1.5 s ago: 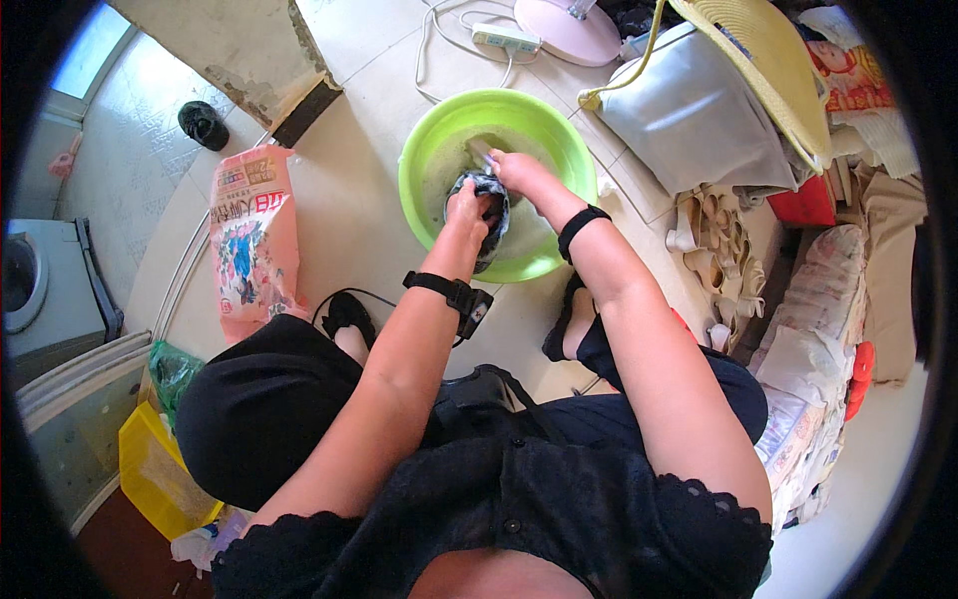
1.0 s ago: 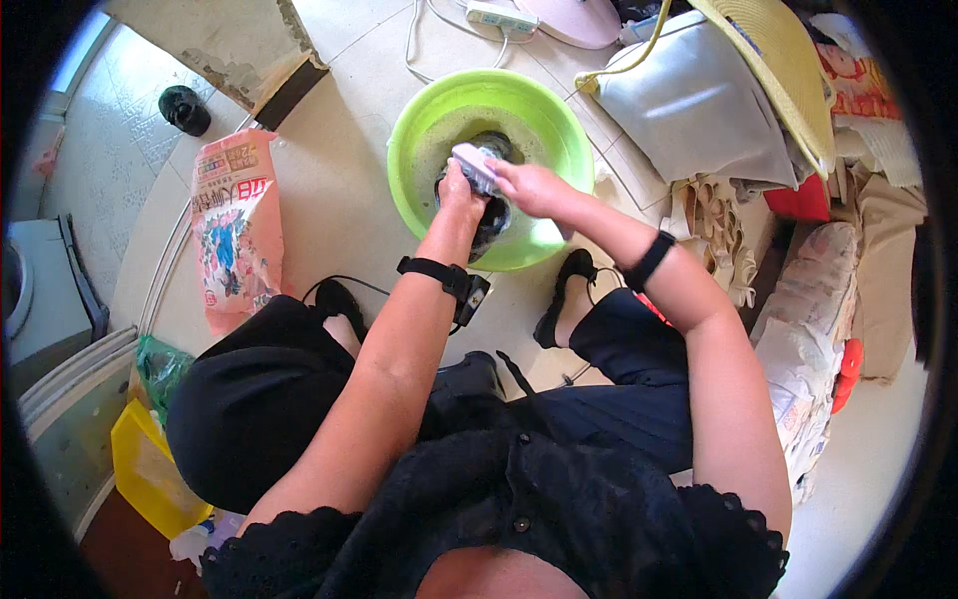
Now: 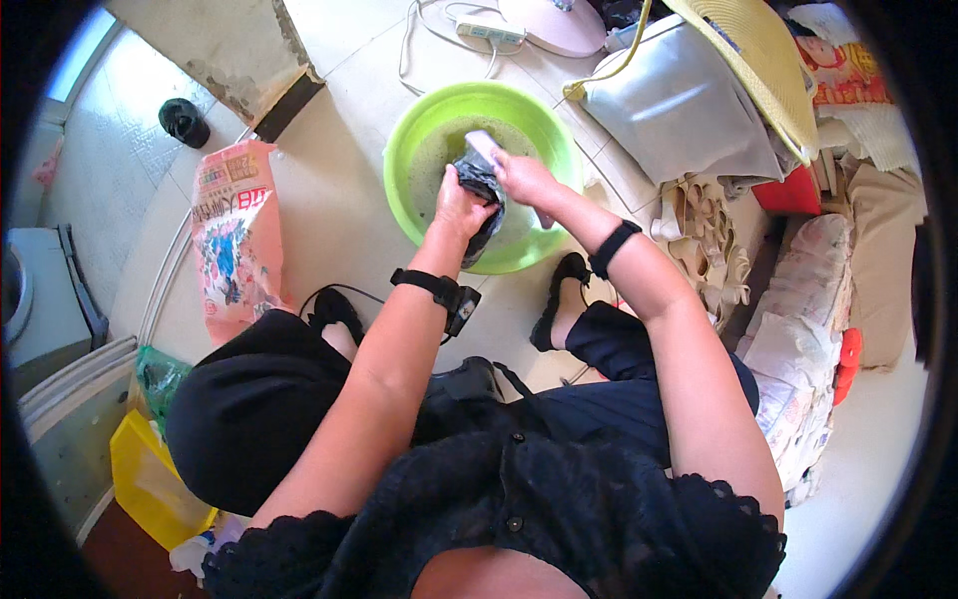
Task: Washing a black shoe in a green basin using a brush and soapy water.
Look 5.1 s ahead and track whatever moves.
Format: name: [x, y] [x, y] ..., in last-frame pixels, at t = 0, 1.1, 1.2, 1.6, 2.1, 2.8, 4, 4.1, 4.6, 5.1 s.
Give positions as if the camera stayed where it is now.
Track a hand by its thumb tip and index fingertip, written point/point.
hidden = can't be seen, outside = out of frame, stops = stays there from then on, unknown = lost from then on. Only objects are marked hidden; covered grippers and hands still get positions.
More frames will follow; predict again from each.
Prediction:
black shoe: [479, 202] [455, 214] [460, 212] [459, 191] [459, 194] [468, 199] [470, 192] [469, 192] [479, 175] [473, 174]
lilac scrubbing brush: [491, 154] [461, 158] [461, 178] [528, 148] [513, 163] [498, 175] [427, 155] [422, 152] [444, 140] [496, 155]
left hand: [448, 163]/[483, 161] [495, 190]/[484, 195] [517, 186]/[504, 193] [508, 178]/[495, 183] [493, 186]/[476, 186] [496, 197]/[487, 208] [495, 201]/[484, 197] [495, 197]/[486, 194] [496, 200]/[493, 195] [490, 195]/[490, 192]
right hand: [497, 168]/[491, 153] [479, 169]/[468, 155] [484, 189]/[469, 173] [533, 158]/[533, 139] [521, 179]/[518, 154] [521, 187]/[502, 164] [457, 167]/[436, 155] [456, 161]/[438, 146] [474, 149]/[451, 134] [525, 170]/[503, 151]

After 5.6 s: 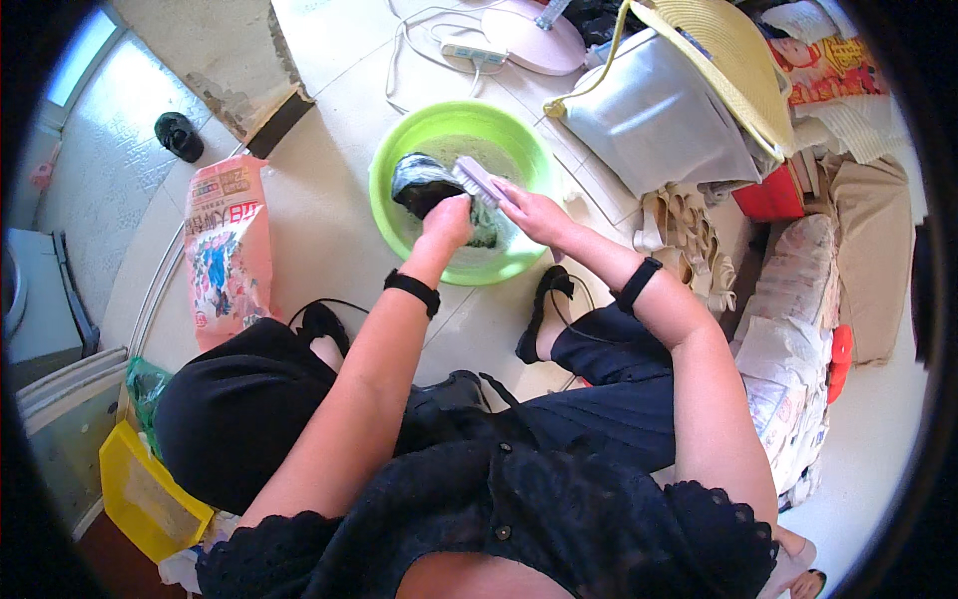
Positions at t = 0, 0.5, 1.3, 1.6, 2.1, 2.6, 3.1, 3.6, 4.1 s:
black shoe: [440, 195] [469, 185] [459, 197] [454, 210] [451, 213] [446, 211] [451, 207] [441, 190] [465, 184]
lilac scrubbing brush: [484, 183] [510, 171] [489, 167] [478, 182] [476, 192] [473, 186] [486, 180] [450, 182] [472, 175]
left hand: [470, 225]/[466, 208] [480, 177]/[470, 170] [467, 173]/[465, 177] [456, 190]/[444, 189] [447, 191]/[457, 190] [447, 190]/[451, 190] [442, 182]/[454, 179] [430, 172]/[445, 166] [439, 178]/[459, 173]
right hand: [499, 204]/[492, 178] [517, 192]/[515, 166] [493, 185]/[495, 161] [486, 202]/[488, 177] [483, 212]/[483, 184] [486, 213]/[480, 177] [497, 204]/[489, 172] [477, 203]/[463, 179] [488, 198]/[468, 177]

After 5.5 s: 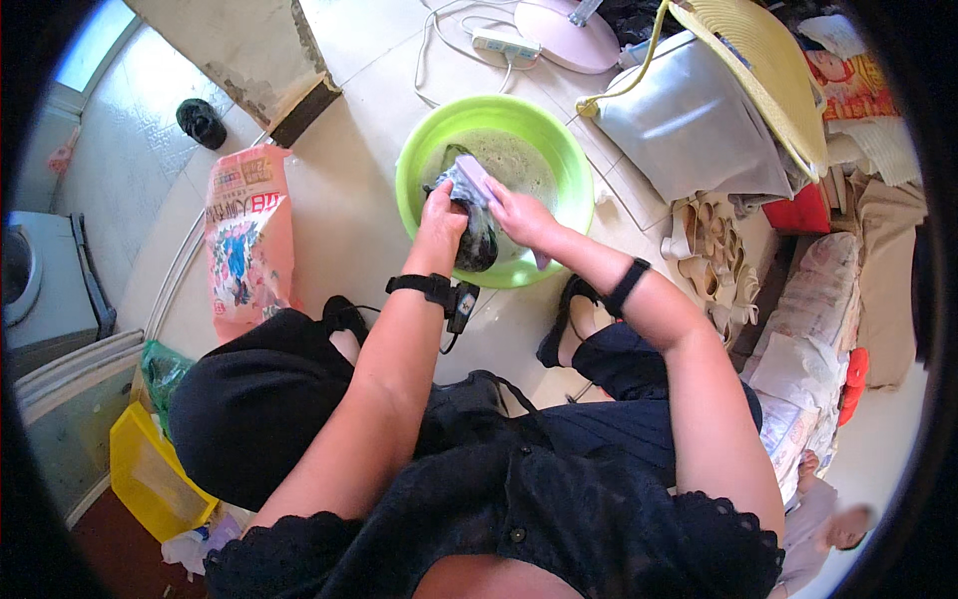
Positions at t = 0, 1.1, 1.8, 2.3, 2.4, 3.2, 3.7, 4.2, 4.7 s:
black shoe: [469, 217] [482, 208] [484, 197] [487, 203] [475, 201] [490, 210] [487, 200] [484, 202] [491, 207]
lilac scrubbing brush: [481, 183] [471, 175] [522, 157] [538, 188] [516, 203] [485, 198] [525, 181] [518, 184] [490, 161]
left hand: [450, 175]/[463, 169] [446, 174]/[482, 172] [496, 187]/[499, 187] [492, 201]/[488, 207] [480, 191]/[482, 196] [448, 176]/[481, 178] [499, 199]/[488, 196] [480, 187]/[472, 195] [479, 181]/[493, 186]
right hand: [495, 198]/[491, 171] [489, 194]/[478, 167] [527, 180]/[526, 156] [538, 216]/[536, 199] [538, 216]/[529, 194] [503, 215]/[486, 188] [533, 193]/[529, 168] [530, 203]/[524, 180] [504, 176]/[499, 153]

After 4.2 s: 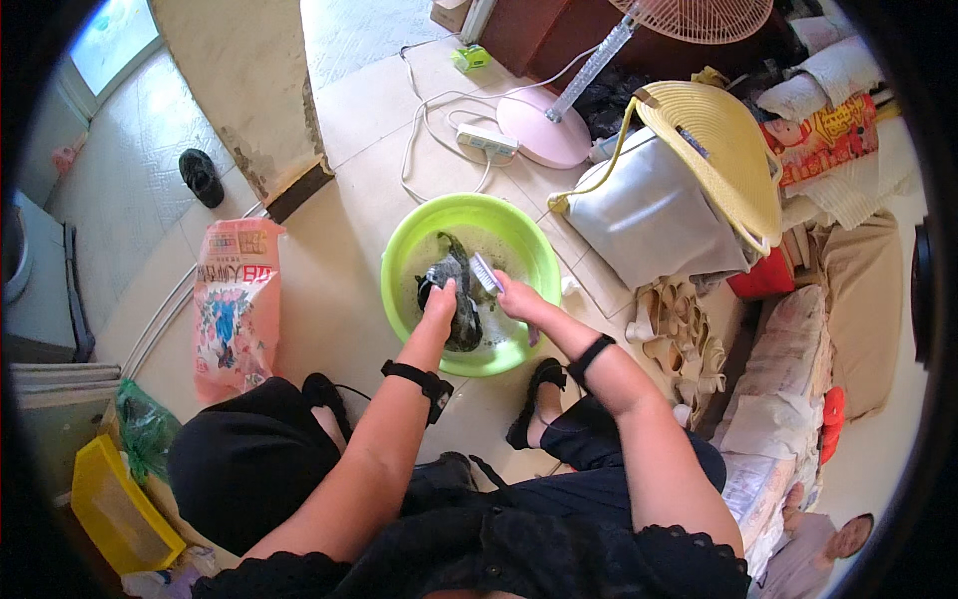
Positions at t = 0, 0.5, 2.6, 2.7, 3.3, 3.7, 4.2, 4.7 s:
black shoe: [455, 292] [462, 298] [446, 296] [451, 299] [430, 305] [441, 310] [428, 304] [452, 301]
lilac scrubbing brush: [488, 276] [463, 254] [502, 271] [511, 273] [476, 290] [491, 288] [454, 277] [513, 276]
left hand: [452, 278]/[444, 284] [451, 273]/[464, 278] [476, 294]/[473, 286] [474, 294]/[469, 286] [463, 278]/[465, 283] [456, 286]/[464, 292] [424, 262]/[455, 262] [466, 271]/[467, 283]
right hand: [499, 294]/[494, 272] [475, 269]/[472, 247] [511, 286]/[511, 267] [512, 284]/[513, 266] [486, 305]/[479, 286] [494, 292]/[495, 283] [467, 288]/[463, 267] [521, 289]/[518, 269]

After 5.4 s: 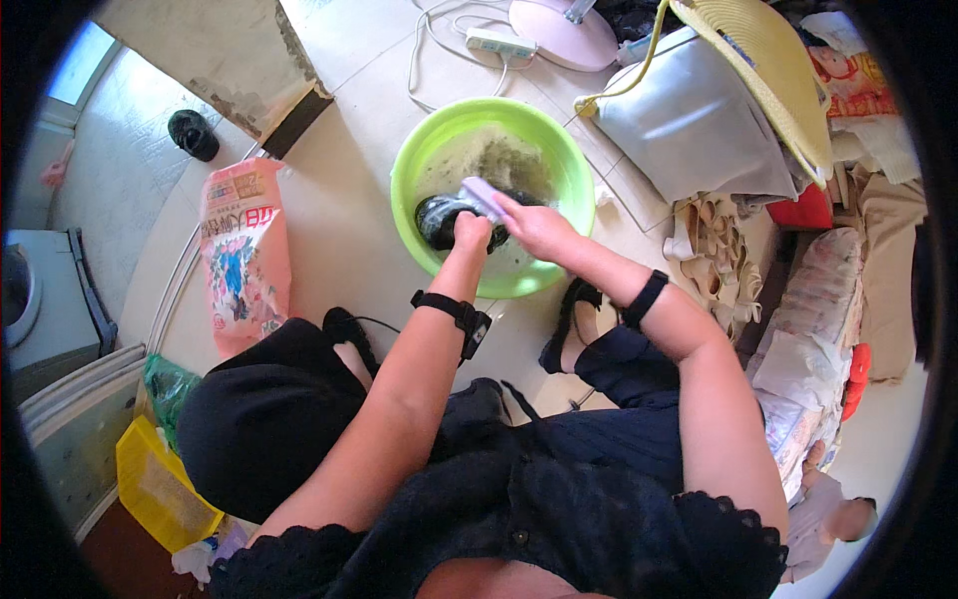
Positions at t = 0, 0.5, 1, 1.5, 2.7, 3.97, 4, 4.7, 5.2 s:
black shoe: [467, 219] [500, 202] [494, 213] [500, 212] [504, 208] [534, 183] [563, 189] [507, 217] [509, 240]
lilac scrubbing brush: [489, 201] [552, 206] [516, 185] [487, 170] [488, 143] [523, 103] [560, 113] [524, 231] [513, 212]
left hand: [489, 220]/[483, 219] [504, 196]/[485, 189] [488, 193]/[477, 170] [494, 188]/[491, 161] [488, 141]/[508, 132] [550, 163]/[564, 156] [568, 175]/[574, 163] [526, 240]/[522, 211] [524, 261]/[515, 226]
right hand: [510, 221]/[501, 194] [554, 211]/[549, 206] [539, 206]/[528, 178] [513, 188]/[498, 170] [519, 173]/[501, 142] [560, 121]/[556, 103] [571, 123]/[567, 108] [552, 253]/[539, 225] [530, 227]/[526, 205]

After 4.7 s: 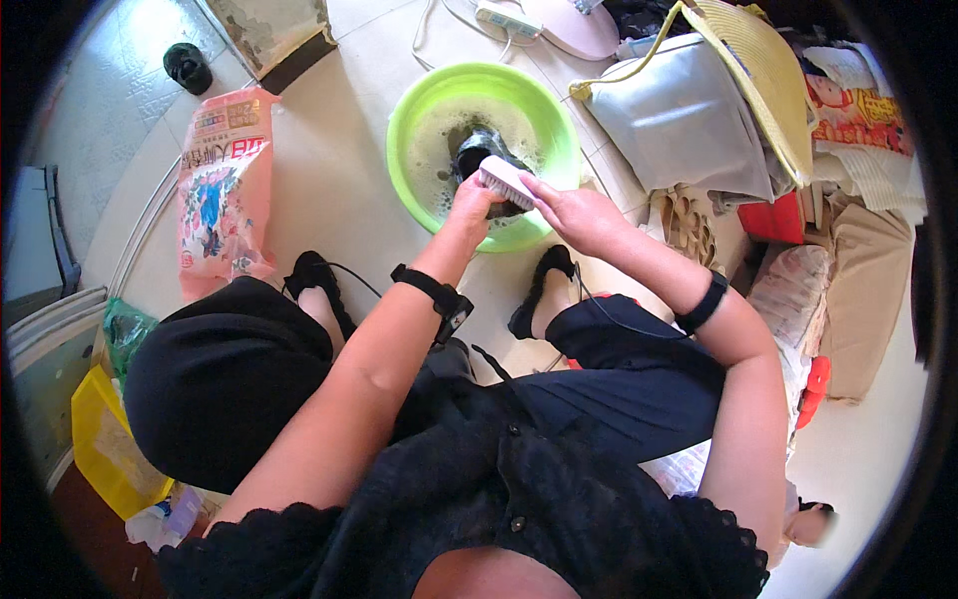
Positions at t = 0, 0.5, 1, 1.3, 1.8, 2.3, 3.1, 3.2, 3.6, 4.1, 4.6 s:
black shoe: [491, 172] [489, 197] [492, 183] [464, 176] [477, 185] [481, 178] [503, 162] [498, 164] [499, 163] [499, 173] [515, 157]
lilac scrubbing brush: [510, 183] [497, 168] [491, 146] [472, 178] [458, 149] [538, 214] [551, 215] [547, 219] [548, 222] [552, 229] [559, 219]
left hand: [508, 197]/[506, 169] [502, 218]/[496, 185] [505, 205]/[504, 169] [431, 168]/[461, 166] [455, 164]/[475, 167] [497, 161]/[497, 163] [491, 174]/[479, 164] [486, 184]/[474, 175] [493, 171]/[492, 164] [494, 174]/[493, 166] [438, 117]/[442, 112]
right hand: [537, 206]/[525, 179] [513, 184]/[510, 164] [502, 162]/[498, 141] [499, 192]/[487, 165] [471, 155]/[470, 140] [500, 161]/[494, 180] [530, 156]/[509, 167] [525, 159]/[504, 171] [528, 158]/[507, 167] [529, 168]/[508, 177] [550, 152]/[527, 163]

